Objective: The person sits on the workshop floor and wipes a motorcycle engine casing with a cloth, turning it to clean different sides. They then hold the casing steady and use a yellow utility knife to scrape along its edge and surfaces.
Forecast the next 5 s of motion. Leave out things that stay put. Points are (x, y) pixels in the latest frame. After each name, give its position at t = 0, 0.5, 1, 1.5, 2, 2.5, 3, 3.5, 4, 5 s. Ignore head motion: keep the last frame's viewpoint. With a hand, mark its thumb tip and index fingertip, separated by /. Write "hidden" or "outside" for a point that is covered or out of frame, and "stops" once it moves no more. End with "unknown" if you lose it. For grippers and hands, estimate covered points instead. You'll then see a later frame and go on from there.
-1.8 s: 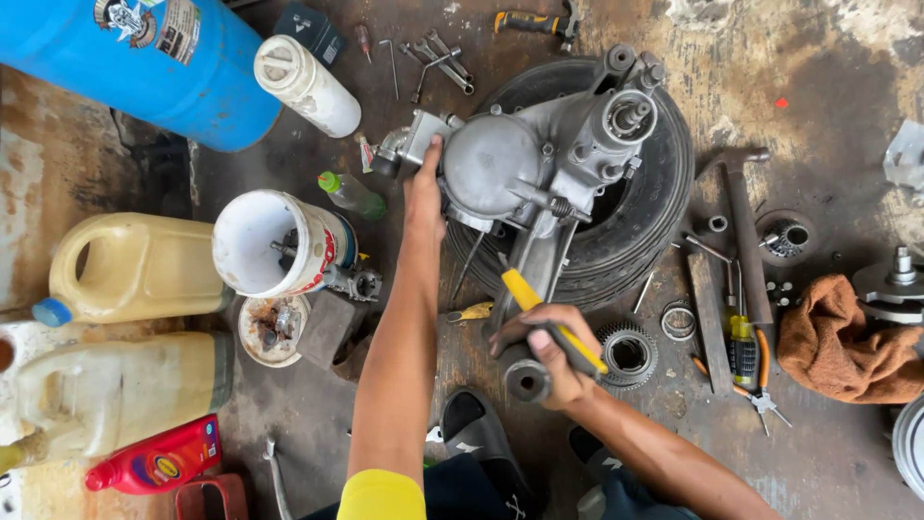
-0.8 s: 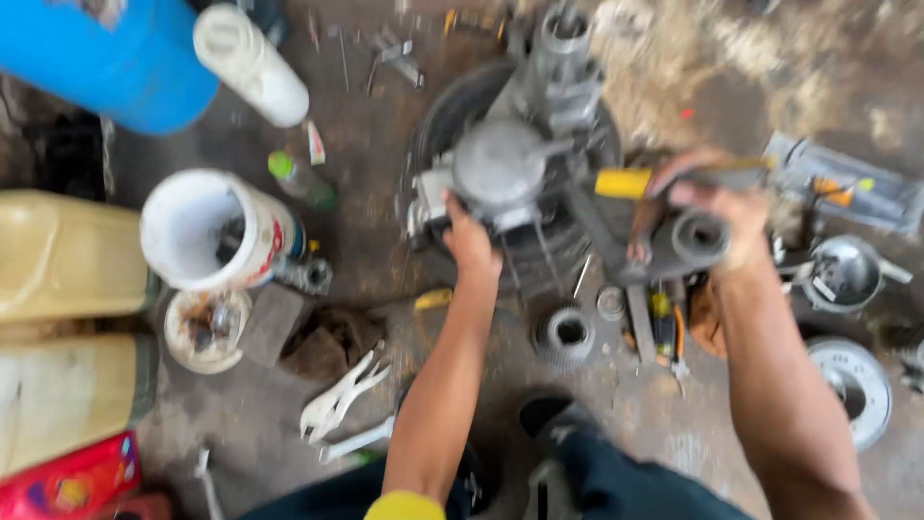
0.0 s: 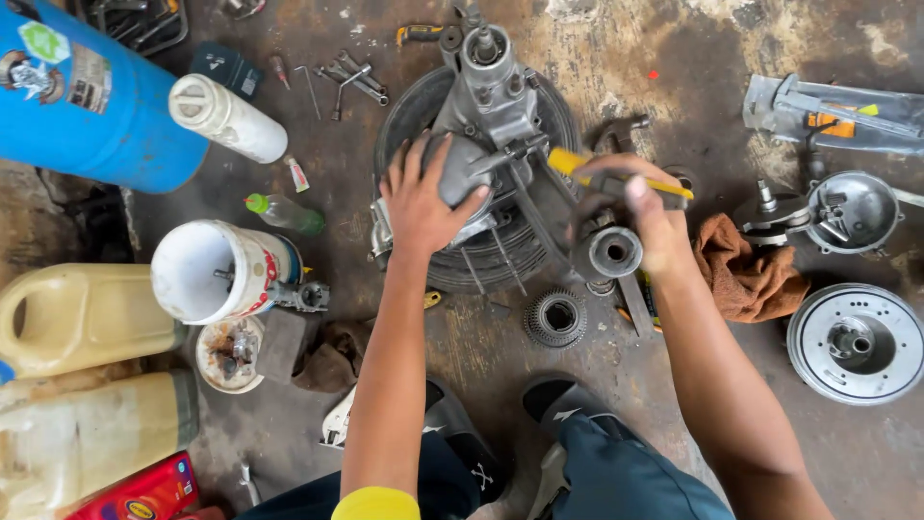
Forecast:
yellow and grey utility knife: (618, 179) (602, 357) (533, 264) (527, 264) (525, 258) (520, 270) (528, 265) (530, 273) (526, 263) (526, 253)
right hand: (631, 192)/(581, 178) (609, 383)/(584, 340) (521, 284)/(531, 272) (518, 273)/(522, 256) (520, 263)/(526, 245) (512, 275)/(510, 248) (520, 280)/(525, 262) (517, 290)/(525, 261) (511, 270)/(529, 254) (513, 255)/(523, 254)

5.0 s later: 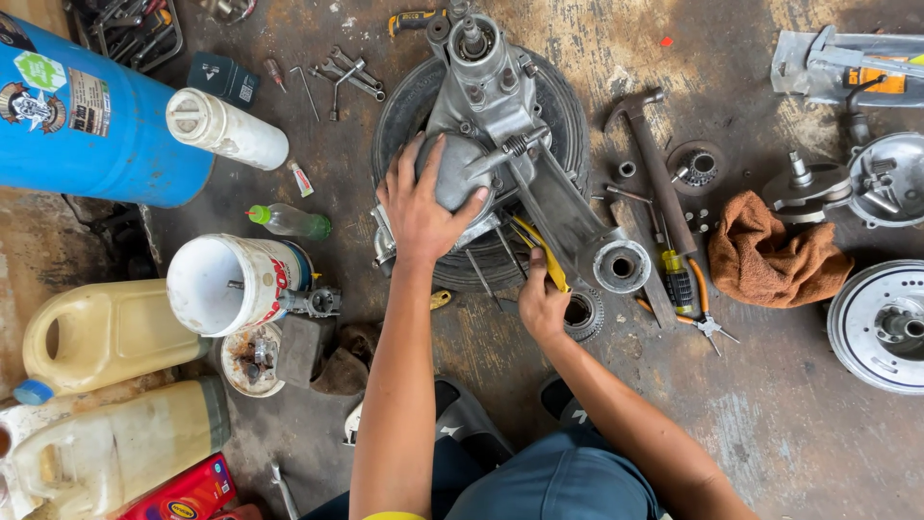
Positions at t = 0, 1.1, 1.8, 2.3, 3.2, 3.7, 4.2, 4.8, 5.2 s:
right hand: (526, 256)/(536, 253) (524, 244)/(517, 284) (521, 256)/(533, 254) (526, 255)/(527, 263) (525, 244)/(521, 285) (520, 255)/(520, 229) (525, 257)/(528, 235) (522, 255)/(532, 229) (526, 255)/(534, 225)

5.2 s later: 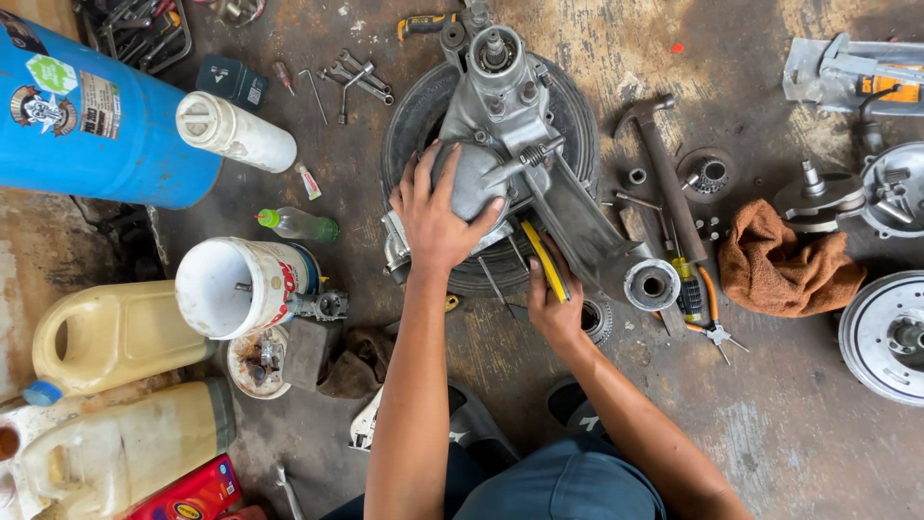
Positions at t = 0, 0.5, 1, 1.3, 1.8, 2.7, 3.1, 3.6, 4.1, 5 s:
right hand: (534, 258)/(543, 228) (534, 258)/(541, 230) (532, 259)/(539, 235) (540, 263)/(545, 236) (534, 260)/(543, 228) (535, 260)/(542, 247) (538, 263)/(547, 239) (530, 263)/(538, 241) (530, 257)/(538, 241) (532, 268)/(528, 236)

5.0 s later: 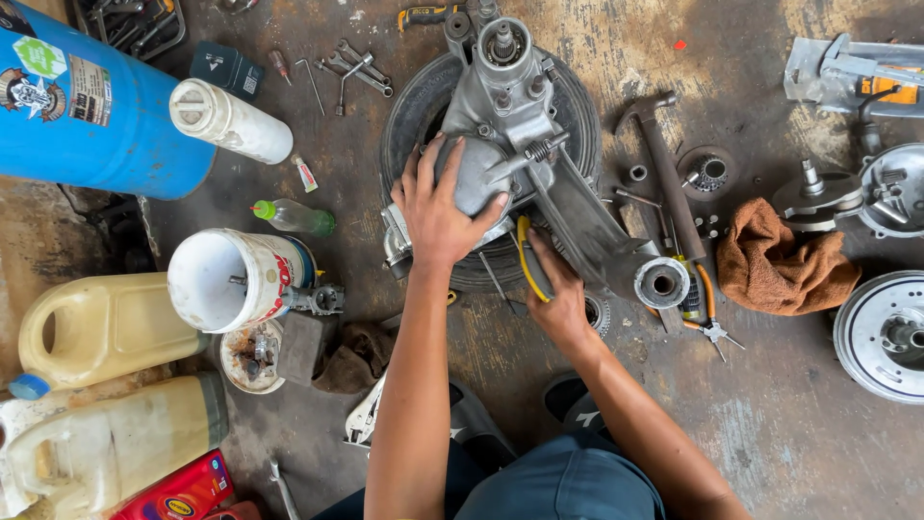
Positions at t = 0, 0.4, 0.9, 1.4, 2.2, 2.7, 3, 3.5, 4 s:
yellow and grey utility knife: (533, 260) (547, 257) (552, 254) (558, 267) (556, 300) (557, 269) (557, 266) stops
right hand: (533, 264)/(529, 232) (540, 265)/(546, 241) (531, 254)/(534, 280) (541, 269)/(542, 274) (547, 297)/(549, 273) (549, 274)/(553, 251) (546, 270)/(554, 259) (548, 252)/(550, 267) (544, 245)/(543, 270)

